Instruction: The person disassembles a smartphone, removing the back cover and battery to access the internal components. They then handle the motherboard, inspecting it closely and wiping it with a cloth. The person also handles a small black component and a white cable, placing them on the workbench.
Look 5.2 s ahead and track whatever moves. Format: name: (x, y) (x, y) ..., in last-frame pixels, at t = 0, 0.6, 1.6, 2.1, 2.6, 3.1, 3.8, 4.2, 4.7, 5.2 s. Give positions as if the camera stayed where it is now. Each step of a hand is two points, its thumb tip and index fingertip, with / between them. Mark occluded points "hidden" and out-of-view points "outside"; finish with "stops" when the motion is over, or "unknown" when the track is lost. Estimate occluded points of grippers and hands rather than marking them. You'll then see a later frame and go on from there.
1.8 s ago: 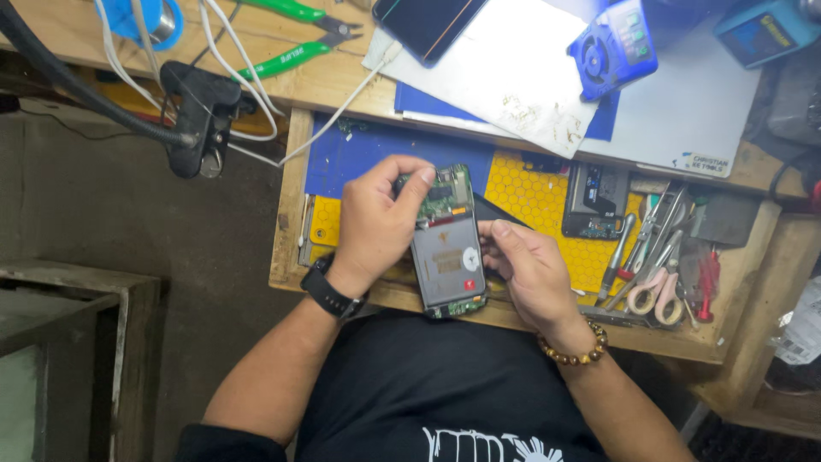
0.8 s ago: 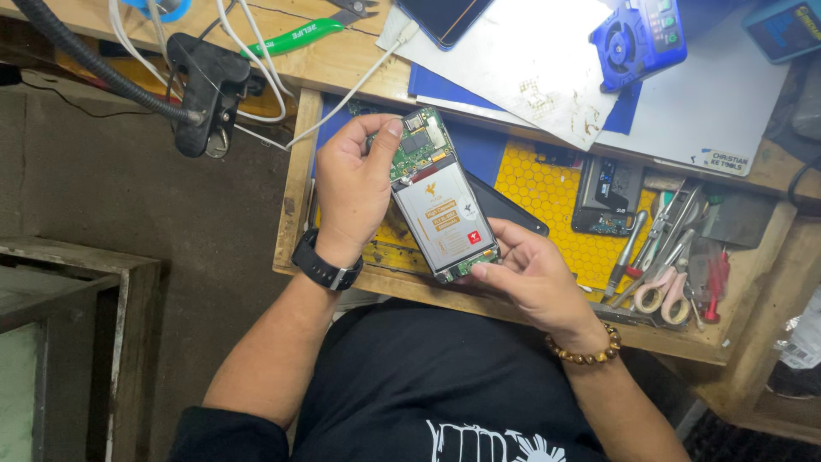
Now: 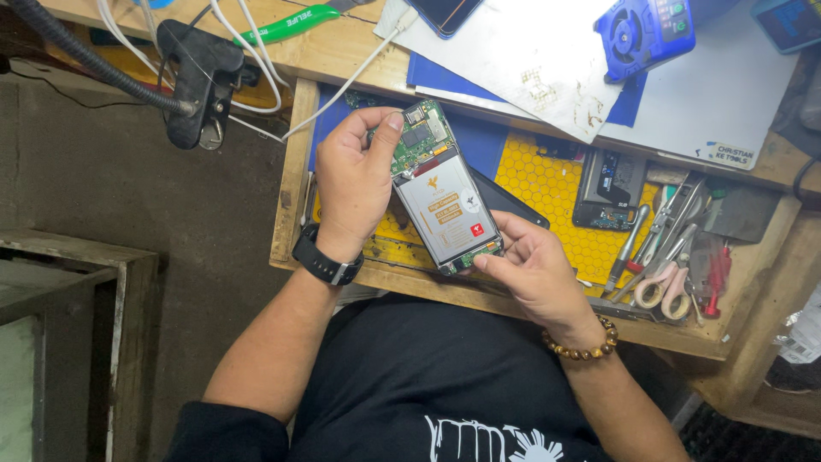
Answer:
opened smartphone body with silver battery: (441, 193) (439, 191) (442, 194) (443, 193) (433, 186) (427, 192) (444, 205) (437, 196) (427, 187) (423, 175)
green phone motherboard: (419, 136) (417, 135) (417, 138) (416, 135) (411, 130) (406, 138) (435, 152) (428, 143) (414, 133) (405, 119)
left hand: (398, 118)/(402, 117) (397, 118)/(401, 117) (397, 121)/(414, 109) (396, 118)/(412, 106) (432, 149)/(400, 101) (437, 153)/(401, 109) (468, 168)/(429, 113) (462, 161)/(421, 108) (448, 149)/(407, 99) (441, 132)/(400, 84)
right hand: (476, 258)/(466, 216) (469, 255)/(464, 216) (469, 265)/(479, 215) (470, 264)/(477, 212) (462, 258)/(459, 221) (452, 272)/(451, 227) (481, 183)/(475, 173) (471, 194)/(465, 177) (469, 227)/(463, 208) (471, 237)/(463, 213)

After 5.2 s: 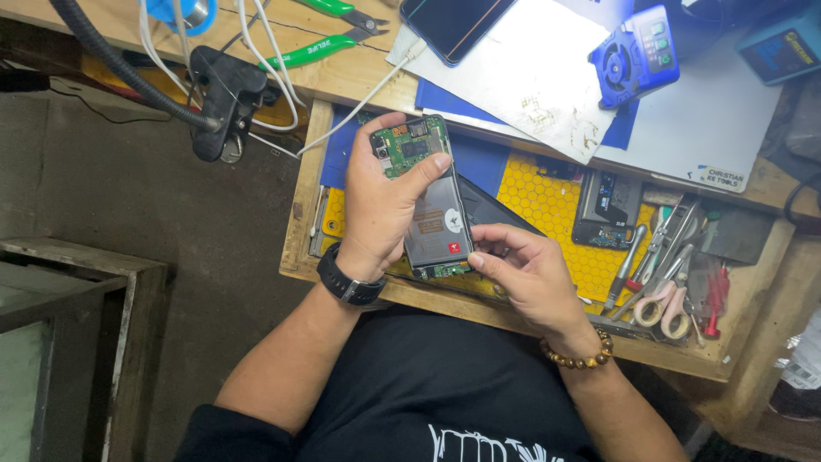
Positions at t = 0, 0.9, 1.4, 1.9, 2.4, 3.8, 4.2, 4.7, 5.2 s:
opened smartphone body with silver battery: (427, 198) (428, 194) (429, 194) (428, 191) (429, 191) (428, 191) (432, 187) (433, 183) (437, 181)
left hand: (445, 159)/(408, 115) (444, 155)/(408, 116) (444, 154)/(408, 116) (441, 151)/(404, 114) (440, 151)/(403, 114) (438, 149)/(401, 112) (443, 146)/(402, 111) stops
right hand: (473, 258)/(465, 235) (477, 261)/(468, 233) (480, 263)/(470, 231) (483, 256)/(470, 225) (483, 255)/(470, 223) (472, 265)/(469, 222) (473, 258)/(476, 215) (467, 257)/(478, 208) (469, 252)/(481, 207)

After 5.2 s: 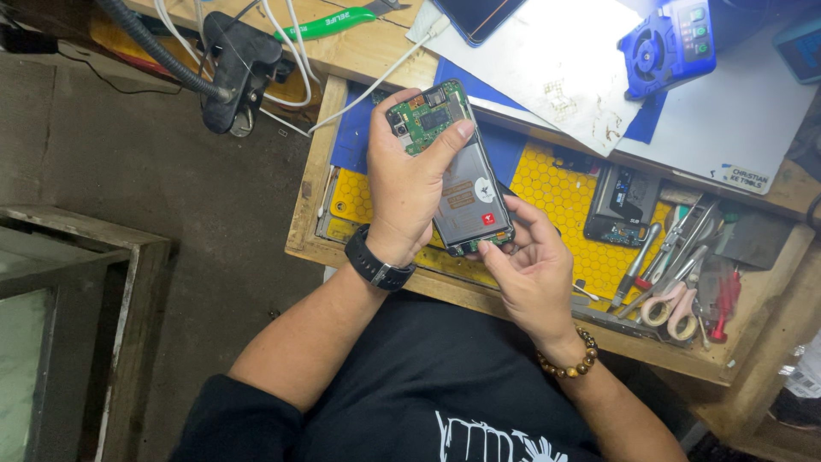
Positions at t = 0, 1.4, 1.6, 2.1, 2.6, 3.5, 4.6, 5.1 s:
opened smartphone body with silver battery: (455, 169) (451, 193) (452, 193) (451, 192) (457, 182) (465, 186) (467, 184) (468, 179)
green phone motherboard: (430, 117) (429, 131) (429, 132) (429, 130) (442, 122) (456, 123) (463, 123) (466, 111)
left hand: (466, 128)/(423, 95) (449, 152)/(435, 92) (450, 153)/(436, 93) (452, 152)/(436, 96) (456, 152)/(437, 93) (449, 127)/(456, 118) (482, 156)/(464, 117) (476, 180)/(472, 131)
right hand: (483, 244)/(498, 199) (469, 276)/(490, 222) (468, 276)/(488, 224) (469, 274)/(490, 220) (481, 260)/(503, 198) (486, 260)/(509, 198) (487, 258)/(510, 194) (486, 267)/(514, 193)

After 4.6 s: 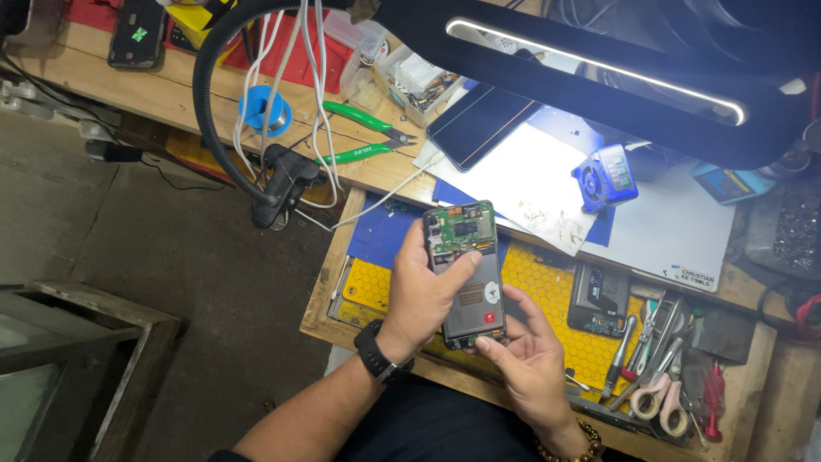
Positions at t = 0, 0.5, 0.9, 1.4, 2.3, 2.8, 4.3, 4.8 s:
opened smartphone body with silver battery: (466, 276) (466, 272) (470, 285) (476, 299) (485, 307) (481, 315) stops
green phone motherboard: (462, 228) (464, 220) (477, 235) (494, 248) (498, 257) (494, 268) stops
left hand: (476, 254)/(462, 225) (473, 272)/(469, 235) (469, 269)/(476, 252) (472, 273)/(483, 266) (481, 286)/(491, 272) (485, 290)/(495, 276) (471, 279)/(486, 283) (464, 281)/(487, 287)
right hand: (484, 341)/(502, 286) (483, 349)/(504, 285) (499, 316)/(514, 278) (486, 281)/(488, 262) (503, 287)/(506, 278) (527, 283)/(534, 254) (511, 295)/(522, 293) (525, 285)/(535, 256)

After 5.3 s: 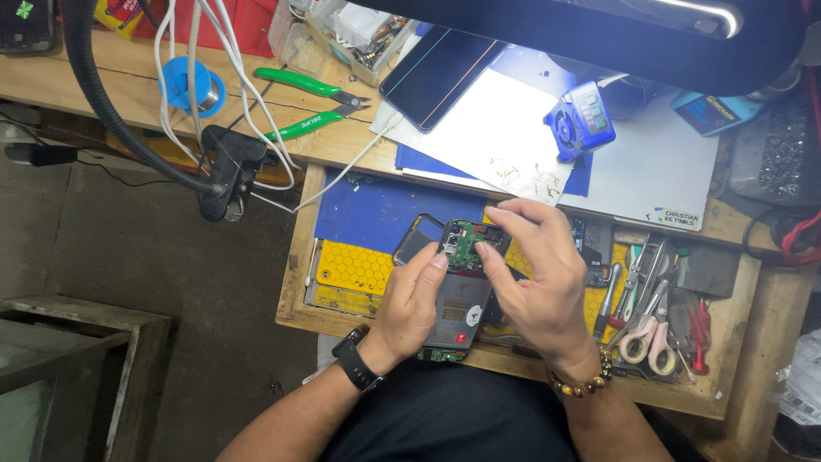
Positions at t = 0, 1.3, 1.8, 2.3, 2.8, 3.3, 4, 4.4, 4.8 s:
opened smartphone body with silver battery: (459, 291) (441, 289) (444, 290) (447, 287) (449, 284) (371, 269) (367, 244) (380, 244) (391, 247)
green phone motherboard: (476, 245) (499, 240) (488, 244) (487, 246) (486, 245) (526, 228) (516, 231) (516, 230) (505, 230)
left hand: (441, 255)/(465, 250) (473, 293)/(429, 219) (463, 279)/(461, 272) (466, 277)/(461, 271) (464, 274)/(461, 270) (375, 248)/(360, 200) (380, 232)/(349, 176) (396, 234)/(365, 181) (404, 238)/(373, 192)
right hand: (482, 246)/(492, 214) (523, 225)/(533, 215) (511, 234)/(523, 223) (503, 242)/(517, 215) (484, 268)/(507, 238) (531, 246)/(548, 222) (524, 251)/(534, 226) (524, 249)/(533, 226) (520, 248)/(526, 220)

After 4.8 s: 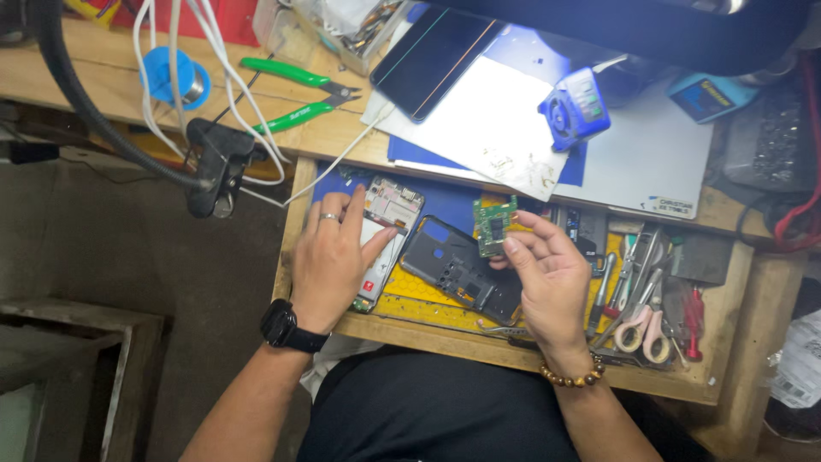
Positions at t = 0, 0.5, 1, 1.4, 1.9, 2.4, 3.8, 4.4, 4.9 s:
green phone motherboard: (495, 225) (484, 231) (484, 240) (483, 241) (465, 233) (469, 240) (475, 238) (472, 240) (470, 212)
left hand: (394, 235)/(361, 188) (426, 242)/(428, 216) (457, 251)/(468, 233) (457, 278)/(476, 253) (453, 247)/(447, 202) (443, 243)/(441, 231) (443, 240)/(447, 231) (440, 244)/(443, 217) (439, 233)/(446, 226)
right hand: (510, 242)/(516, 214) (508, 238)/(506, 215) (499, 246)/(500, 220) (503, 246)/(502, 219) (492, 247)/(494, 218) (497, 240)/(499, 217) (509, 229)/(504, 210) (502, 232)/(499, 213) (502, 233)/(497, 223)

